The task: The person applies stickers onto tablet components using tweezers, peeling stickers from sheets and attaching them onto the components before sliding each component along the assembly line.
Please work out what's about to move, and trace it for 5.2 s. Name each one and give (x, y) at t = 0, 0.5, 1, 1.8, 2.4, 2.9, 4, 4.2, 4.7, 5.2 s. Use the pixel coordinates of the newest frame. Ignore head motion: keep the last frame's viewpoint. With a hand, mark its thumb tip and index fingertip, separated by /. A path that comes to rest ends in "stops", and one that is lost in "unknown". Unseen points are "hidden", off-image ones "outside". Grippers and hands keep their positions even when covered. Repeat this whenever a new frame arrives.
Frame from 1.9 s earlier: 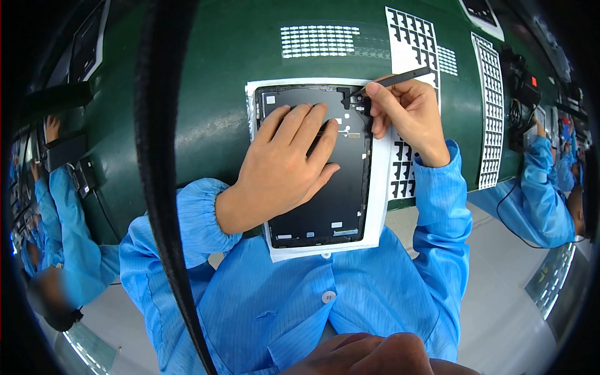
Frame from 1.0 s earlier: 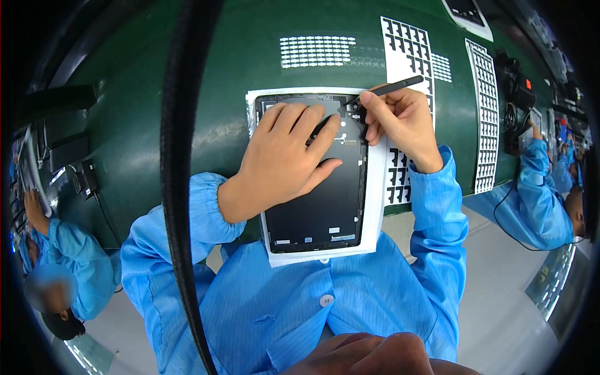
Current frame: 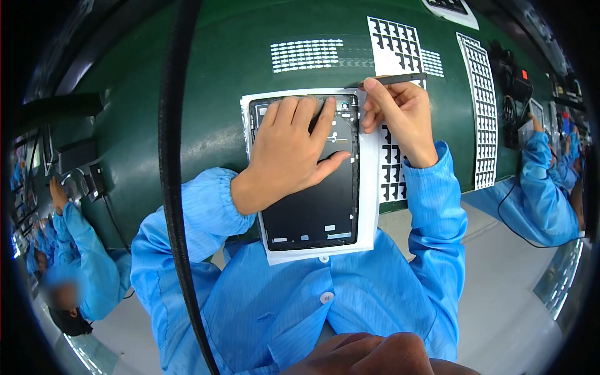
black tweezers: (389, 81) (398, 80) (435, 69) (411, 62) (376, 34) (452, 33) (507, 50) (497, 81) (387, 106) (382, 106)
black tablet housing on white foam: (306, 173) (311, 175) (274, 160) (127, 47) stops
black tablet housing on white foam: (448, 6) (448, 6) (448, 6) (448, 6) (448, 6) (448, 6) (312, 147) (299, 180) (295, 181) (298, 174)
small white sticker: hidden hidden hidden hidden hidden (411, 13) (492, 26) (451, 52) (338, 111) (337, 112)
left hand: (337, 155)/(332, 107) (278, 185)/(256, 168) (215, 161)/(199, 156) (299, 70)/(297, 45) (358, 97)/(347, 58) (368, 63)/(353, 33) (266, 210)/(246, 225) (269, 240)/(246, 250) (334, 171)/(327, 128) (331, 173)/(327, 129)
right hand: (368, 84)/(363, 94) (379, 81)/(374, 94) (422, 63)/(408, 70) (393, 60)/(389, 72) (356, 35)/(359, 48) (435, 22)/(421, 28) (520, 63)/(499, 48) (498, 77)/(466, 71) (368, 106)/(362, 115) (361, 106)/(358, 114)

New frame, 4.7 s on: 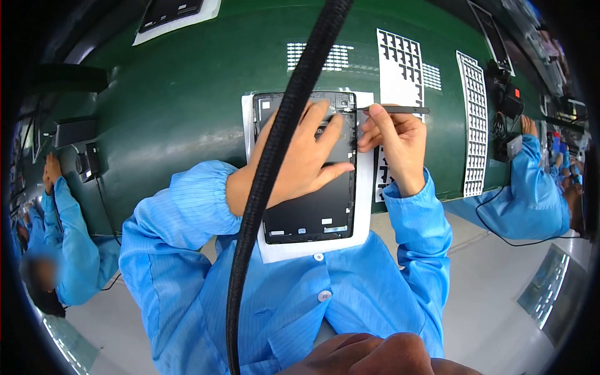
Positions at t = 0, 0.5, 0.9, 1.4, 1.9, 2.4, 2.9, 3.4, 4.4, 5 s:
black tweezers: (391, 110) (386, 110) (386, 109) (385, 109) (439, 108) (445, 75) (436, 73) (441, 78) (375, 86) (373, 86)
black tablet housing on white foam: (306, 169) (304, 166) (307, 166) (308, 166) (305, 167) (310, 180) (310, 180) (310, 180) (307, 166) (307, 166)
black die-cut sticker: hidden hidden hidden hidden hidden (415, 77) (417, 78) (401, 78) hidden hidden
left hand: (338, 165)/(337, 124) (334, 169)/(335, 125) (335, 167)/(336, 125) (338, 165)/(343, 117) (346, 163)/(347, 118) (410, 120)/(419, 90) (409, 120)/(418, 90) (387, 149)/(382, 108) (331, 182)/(331, 129) (329, 183)/(330, 131)
right hand: (375, 108)/(367, 116) (368, 108)/(362, 116) (368, 108)/(363, 117) (367, 107)/(363, 118) (427, 100)/(414, 107) (433, 73)/(429, 81) (427, 67)/(427, 78) (433, 77)/(418, 86) (352, 96)/(351, 101) (351, 94)/(351, 102)

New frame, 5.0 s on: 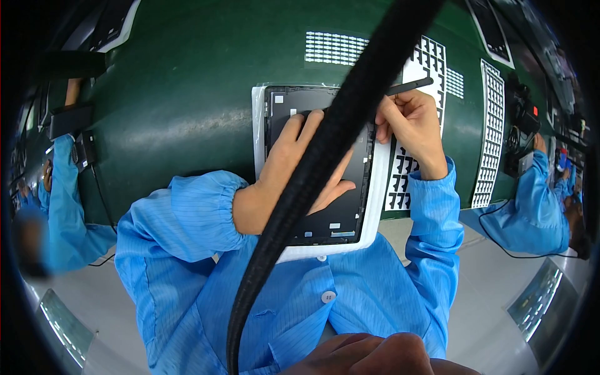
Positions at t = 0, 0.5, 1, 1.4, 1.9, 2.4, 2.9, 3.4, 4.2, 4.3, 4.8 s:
black tweezers: (398, 89) (397, 89) (396, 90) (445, 83) (444, 87) (446, 91) (458, 92) (475, 95) (414, 56) stops
black tablet housing on white foam: (319, 169) (318, 168) (317, 168) (319, 171) (323, 174) (331, 178) (313, 174) outside outside stops
left hand: (341, 189)/(347, 134) (338, 188)/(344, 134) (348, 174)/(349, 113) (359, 173)/(352, 109) (365, 164)/(353, 99) (324, 171)/(317, 110) (263, 210)/(240, 227) outside (377, 107)/(377, 74) (377, 106)/(378, 73) (381, 106)/(383, 73)
right hand: (374, 96)/(372, 103) (373, 95)/(372, 105) (373, 96)/(371, 102) (427, 76)/(416, 83) (426, 79)/(416, 87) (431, 83)/(420, 93) (445, 82)/(433, 89) (464, 80)/(449, 84) (395, 52)/(393, 64) stops

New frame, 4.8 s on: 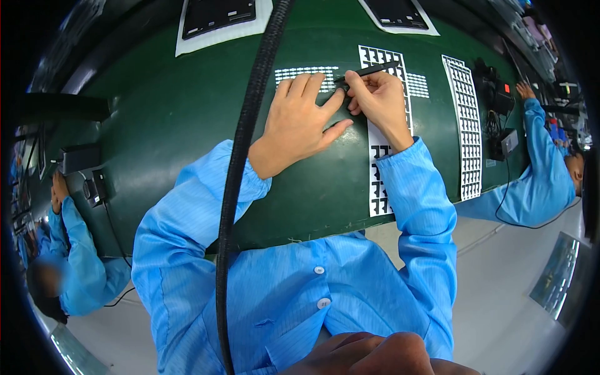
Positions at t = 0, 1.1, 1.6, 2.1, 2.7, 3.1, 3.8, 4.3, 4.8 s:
black tweezers: (367, 71) (447, 85) (451, 86) (439, 112) (383, 136) (382, 136) (381, 136) (380, 135) (441, 116)
black tablet housing on white foam: (396, 12) (381, 5) (337, 127) (314, 198) (306, 199) (309, 193) (309, 191) (310, 192) (310, 196)
small white sticker: (330, 82) (419, 68) (423, 68) (402, 105) (342, 141) (342, 141) (342, 141) (341, 140) hidden
left hand: (345, 122)/(341, 93) (360, 8)/(345, 11) (275, 184)/(252, 201) (284, 252)/(258, 251) (324, 127)/(320, 121) (326, 182)/(329, 160) (326, 181)/(331, 158) (329, 180)/(339, 147) (340, 171)/(348, 144)
right hand: (347, 74)/(350, 84) (436, 75)/(428, 83) (442, 76)/(432, 78) (424, 107)/(413, 118) (365, 137)/(362, 145) (363, 137)/(361, 146) (362, 137)/(360, 145) (362, 137)/(360, 145) (421, 109)/(413, 116)

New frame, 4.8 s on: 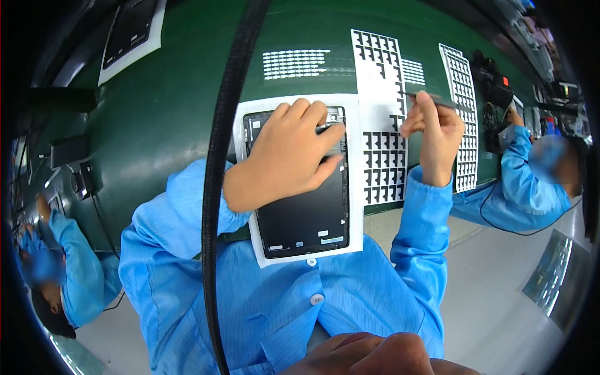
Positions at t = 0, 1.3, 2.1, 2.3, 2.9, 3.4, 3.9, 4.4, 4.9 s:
black tweezers: (439, 101) (382, 101) (361, 104) (361, 103) (362, 102) (360, 102) (360, 103) (360, 103) (365, 100)
black tablet housing on white foam: (298, 182) (291, 178) (285, 175) (286, 175) hidden hidden (287, 174) stops
black die-cut sticker: hidden (335, 107) (321, 118) (321, 118) (322, 117) (321, 117) (321, 116) (321, 116) hidden
left hand: (331, 157)/(340, 128) (311, 177)/(313, 140) (310, 179)/(309, 135) (310, 179)/(309, 135) unknown
right hand: (418, 94)/(409, 101) (365, 103)/(358, 112) (341, 110)/(341, 117) (340, 110)/(340, 117) (342, 109)/(342, 117) (340, 109)/(342, 120) (340, 108)/(342, 120) (340, 109)/(342, 122) (348, 102)/(346, 115)

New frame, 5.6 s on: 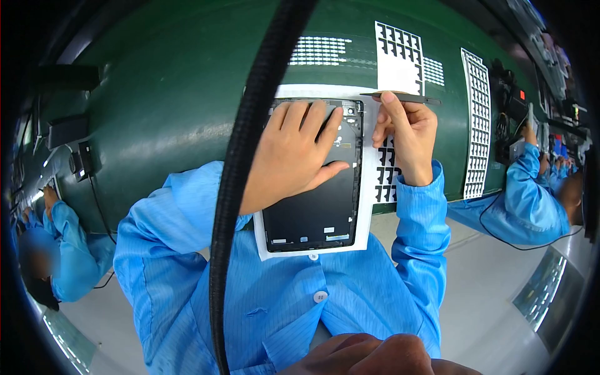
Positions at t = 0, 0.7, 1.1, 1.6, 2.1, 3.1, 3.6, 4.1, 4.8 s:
black tweezers: (401, 97) (412, 98) (451, 98) (447, 97) (447, 97) (430, 72) (386, 55) (388, 55) (446, 61)
black tablet housing on white foam: (310, 175) (313, 172) (304, 153) outside outside stops
left hand: (335, 167)/(337, 116) (271, 210)/(249, 217) (224, 160)/(220, 153) outside (324, 60)/(336, 53) (350, 108)/(356, 72) (350, 111)/(354, 73) (352, 111)/(357, 74) (353, 110)/(359, 75)
right hand: (386, 96)/(377, 104) (398, 95)/(386, 104) (443, 89)/(425, 91) (438, 87)/(422, 91) (439, 88)/(423, 91) (415, 70)/(408, 79) (365, 54)/(366, 66) (366, 54)/(366, 68) (430, 52)/(417, 62)

